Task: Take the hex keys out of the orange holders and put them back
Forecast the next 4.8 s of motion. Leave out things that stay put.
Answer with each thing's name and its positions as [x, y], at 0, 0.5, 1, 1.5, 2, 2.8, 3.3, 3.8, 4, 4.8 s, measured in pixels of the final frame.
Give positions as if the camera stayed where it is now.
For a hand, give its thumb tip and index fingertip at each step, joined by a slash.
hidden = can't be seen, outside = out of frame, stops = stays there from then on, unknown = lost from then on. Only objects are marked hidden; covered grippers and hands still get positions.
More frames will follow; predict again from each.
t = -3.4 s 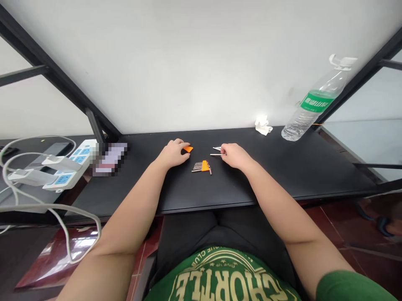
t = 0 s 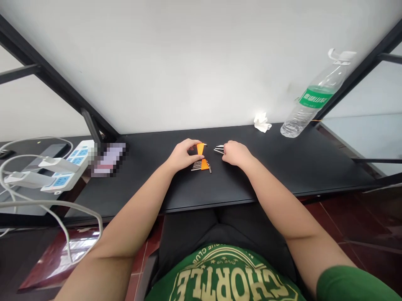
silver hex key: [219, 151] [210, 146] [208, 148] [209, 148] [206, 149] hidden hidden hidden hidden hidden
left hand: [204, 157]/[203, 145] [204, 156]/[202, 144] [206, 159]/[205, 148] [207, 160]/[207, 148] [207, 160]/[206, 149] [203, 158]/[203, 148] [204, 158]/[203, 147] [206, 160]/[207, 152] [204, 158]/[204, 147] [204, 159]/[204, 148]
right hand: [226, 158]/[225, 156] [219, 148]/[218, 150] [215, 149]/[211, 152] [211, 151]/[206, 148] [210, 150]/[208, 154] [222, 155]/[220, 156] [217, 149]/[213, 153] [210, 156]/[204, 154] [222, 149]/[219, 148] [229, 148]/[225, 150]

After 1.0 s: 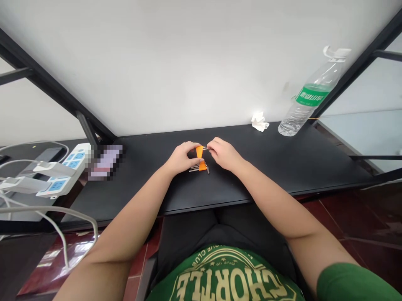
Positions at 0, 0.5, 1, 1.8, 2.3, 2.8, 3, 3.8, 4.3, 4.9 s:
silver hex key: hidden hidden hidden hidden hidden hidden hidden hidden [219, 154] [207, 153]
right hand: [212, 149]/[208, 153] [208, 151]/[204, 149] [208, 151]/[206, 154] [220, 156]/[218, 156] [214, 150]/[211, 153] [207, 157]/[202, 154] [220, 149]/[217, 148] [227, 149]/[223, 150] [226, 158]/[225, 158] [213, 153]/[212, 156]

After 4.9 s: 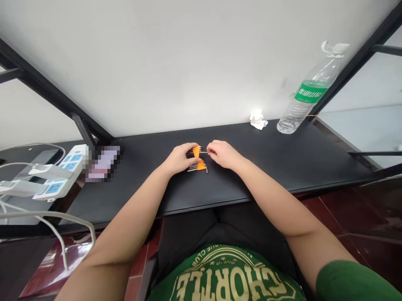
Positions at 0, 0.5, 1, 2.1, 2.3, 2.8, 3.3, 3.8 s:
silver hex key: [220, 145] [220, 145] [219, 145] [205, 154] stops
right hand: [212, 152]/[210, 156] [204, 156]/[200, 156] [222, 146]/[219, 146] [213, 156]/[211, 158] [211, 155]/[209, 158] [209, 153]/[208, 158] stops

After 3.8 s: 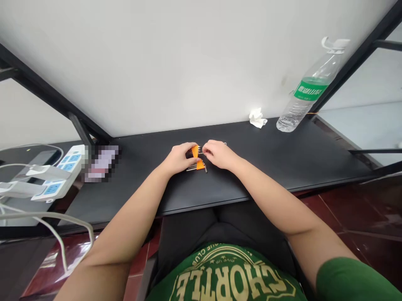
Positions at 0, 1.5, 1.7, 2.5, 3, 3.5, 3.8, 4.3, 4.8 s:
thin silver hex key: hidden [219, 147] [214, 151] [202, 154] stops
right hand: [206, 152]/[205, 157] [225, 148]/[224, 150] [219, 157]/[219, 156] [208, 154]/[208, 158] [207, 154]/[207, 159] [206, 154]/[208, 160] [203, 154]/[200, 157] [206, 148]/[205, 153] [201, 154]/[202, 156]

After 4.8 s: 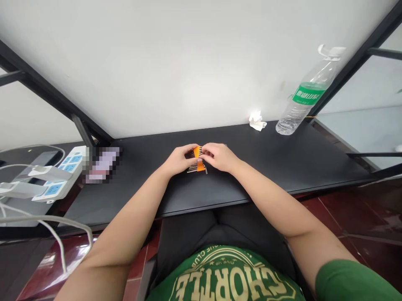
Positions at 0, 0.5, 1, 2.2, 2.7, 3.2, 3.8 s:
tiny silver hex key: hidden hidden [221, 145] [204, 157] stops
right hand: [202, 156]/[203, 158] [208, 156]/[211, 160] [227, 146]/[223, 146] [212, 158]/[211, 161] stops

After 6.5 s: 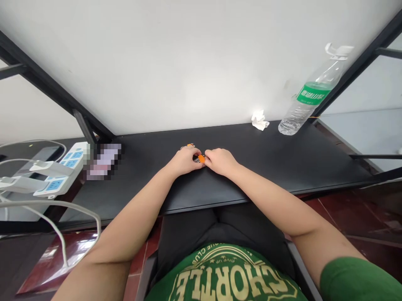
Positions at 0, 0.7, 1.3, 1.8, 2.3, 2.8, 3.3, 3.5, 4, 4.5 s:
bunch of silver hex keys: [199, 159] [202, 153] [204, 151] [206, 152] [206, 150] [207, 149] [216, 150] [218, 149] [215, 152] [215, 152]
left hand: [204, 163]/[201, 159] [203, 159]/[205, 150] [201, 159]/[202, 150] [201, 160]/[203, 150] [201, 158]/[202, 150] [200, 158]/[200, 152] [197, 158]/[197, 152] [197, 159]/[198, 153] [198, 159]/[198, 152] [200, 159]/[201, 148]
right hand: [206, 159]/[209, 162] [205, 153]/[207, 155] [207, 152]/[207, 149] [210, 153]/[208, 152] [208, 150]/[206, 149] [209, 148]/[207, 148] [223, 144]/[224, 150] [228, 143]/[224, 147] [221, 151]/[221, 149] [218, 151]/[217, 148]

